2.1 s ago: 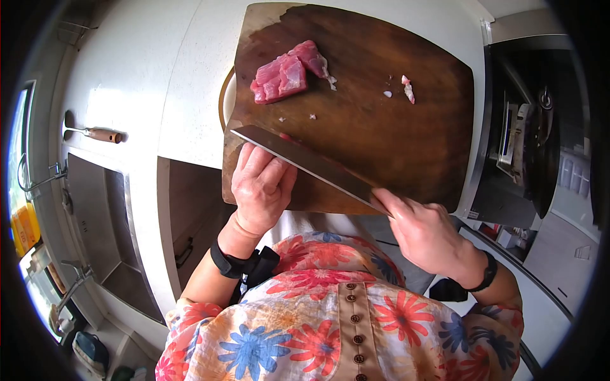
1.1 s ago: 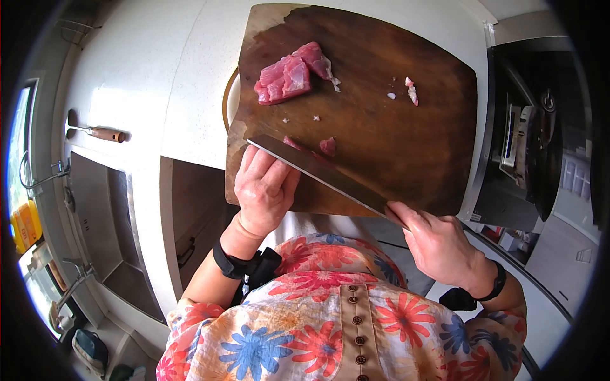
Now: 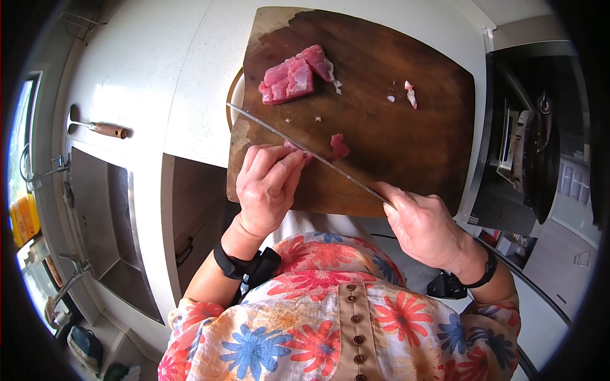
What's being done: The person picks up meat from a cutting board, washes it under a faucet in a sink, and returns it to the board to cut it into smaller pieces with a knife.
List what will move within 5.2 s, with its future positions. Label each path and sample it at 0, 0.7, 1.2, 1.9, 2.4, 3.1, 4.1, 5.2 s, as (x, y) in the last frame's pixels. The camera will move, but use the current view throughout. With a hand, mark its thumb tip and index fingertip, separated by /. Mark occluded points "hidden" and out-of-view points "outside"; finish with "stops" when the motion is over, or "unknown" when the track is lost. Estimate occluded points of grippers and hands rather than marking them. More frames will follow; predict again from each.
steel cleaver: (307, 152) (293, 152) (314, 165) (308, 123) (301, 157) (293, 148) (308, 164) (304, 152)
right hand: (388, 208)/(379, 184) (372, 202)/(360, 177) (393, 221)/(382, 194) (378, 186)/(371, 169) (378, 209)/(369, 186) (364, 188)/(357, 173) (383, 218)/(376, 198) (377, 213)/(373, 194)

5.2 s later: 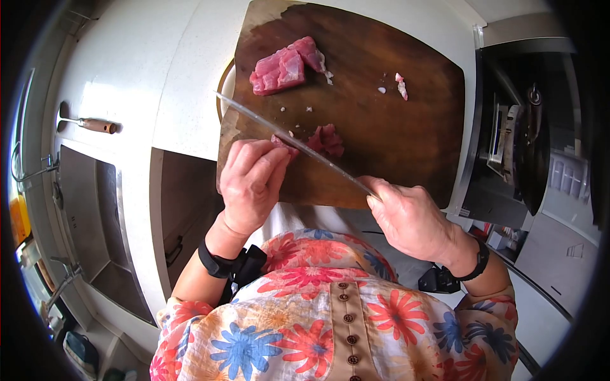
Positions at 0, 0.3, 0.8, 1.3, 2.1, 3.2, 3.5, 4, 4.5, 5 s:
steel cleaver: (295, 142) (295, 152) (263, 136) (294, 144) (260, 135) (275, 139) (297, 139) (299, 156) (260, 135) (292, 154)
right hand: (371, 202)/(367, 184) (369, 208)/(364, 190) (340, 181)/(340, 175) (371, 204)/(366, 187) (341, 178)/(340, 173) (349, 189)/(353, 185) (369, 202)/(365, 187) (372, 214)/(368, 200) (338, 185)/(341, 180) (367, 209)/(365, 198)

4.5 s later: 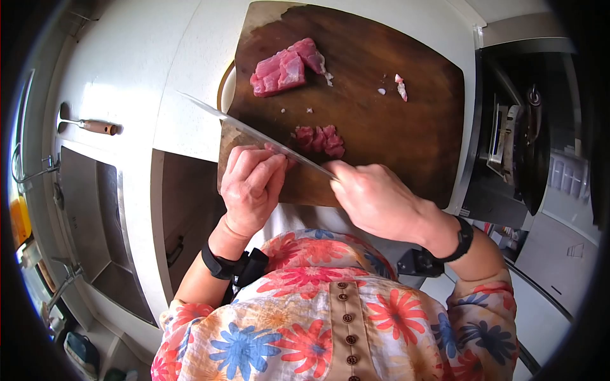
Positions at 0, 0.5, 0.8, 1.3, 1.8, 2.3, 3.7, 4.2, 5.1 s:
steel cleaver: (261, 137) (293, 155) (292, 157) (292, 147) (284, 151) (278, 153) (292, 140) (279, 146) (286, 147)
right hand: (338, 186)/(341, 182) (367, 210)/(365, 199) (363, 213)/(369, 207) (366, 200)/(364, 184) (357, 207)/(355, 191) (355, 208)/(355, 194) (356, 200)/(364, 193) (349, 208)/(352, 195) (355, 207)/(360, 195)

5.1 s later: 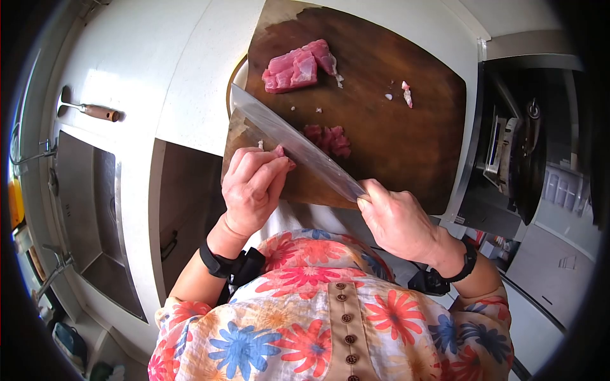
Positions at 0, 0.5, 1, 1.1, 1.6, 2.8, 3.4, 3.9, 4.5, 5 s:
steel cleaver: (295, 144) (307, 164) (298, 135) (306, 131) (293, 146) (297, 136) (258, 118) (291, 135) (266, 119) (290, 131)
left hand: (282, 165)/(288, 159) (282, 165)/(286, 161) (280, 170)/(287, 161) (280, 172)/(290, 163) (271, 171)/(284, 166) (284, 159)/(292, 151) stops
right hand: (360, 206)/(365, 195) (367, 228)/(373, 218) (357, 200)/(365, 194) (365, 196)/(374, 192) (348, 208)/(357, 200) (360, 205)/(365, 196) (327, 175)/(330, 166) (359, 200)/(364, 191) (330, 176)/(338, 168) (354, 199)/(362, 192)

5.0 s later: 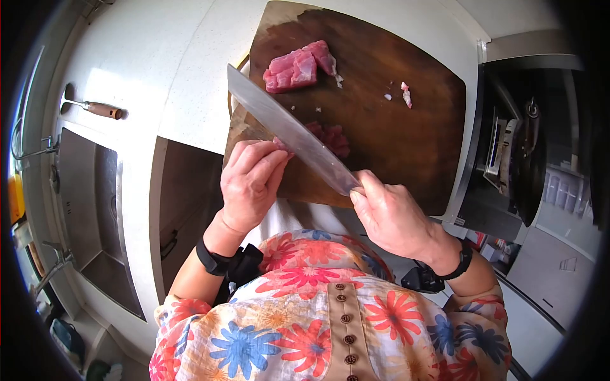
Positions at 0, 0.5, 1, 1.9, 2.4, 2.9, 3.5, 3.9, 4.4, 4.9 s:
steel cleaver: (290, 130) (298, 148) (302, 132) (299, 151) (276, 130) (287, 137) (293, 148) (270, 132) (282, 133) (263, 120)
right hand: (353, 197)/(361, 189) (361, 209)/(368, 202) (362, 196)/(369, 190) (364, 213)/(370, 203) (343, 188)/(349, 181) (353, 203)/(360, 194) (359, 209)/(363, 195) (340, 188)/(345, 181) (352, 191)/(360, 183) (323, 173)/(334, 169)

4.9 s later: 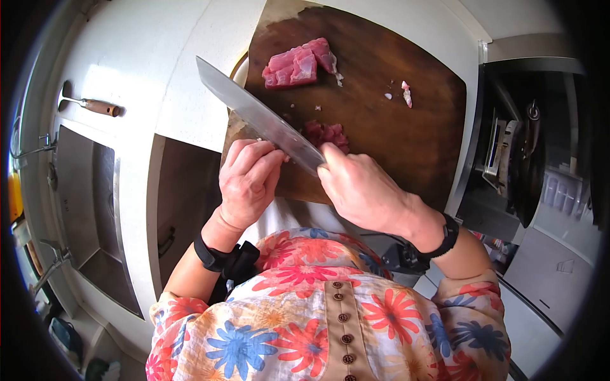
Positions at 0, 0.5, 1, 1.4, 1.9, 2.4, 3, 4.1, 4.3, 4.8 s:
steel cleaver: (261, 118) (292, 126) (291, 143) (252, 122) (285, 134) (280, 120) (373, 100) (301, 126) (325, 108) (377, 114)
thick piece of raw meat: (293, 76) (293, 76) (293, 76) (293, 76) (293, 76) (293, 76) (293, 76) (231, 119) (257, 105) (260, 109)
left hand: (275, 160)/(285, 152) (266, 161)/(268, 153) (271, 160)/(277, 152) (272, 160)/(280, 152) (271, 160)/(279, 154) (271, 160)/(279, 154) (287, 119)/(297, 115) (225, 129)/(224, 124) (255, 119)/(250, 103) (255, 153)/(253, 151)
right hand: (322, 173)/(333, 169) (356, 193)/(365, 186) (355, 204)/(364, 195) (318, 176)/(326, 170) (352, 194)/(359, 186) (339, 175)/(350, 173) (403, 182)/(406, 184) (350, 197)/(359, 198) (360, 197)/(369, 198) (390, 203)/(395, 210)

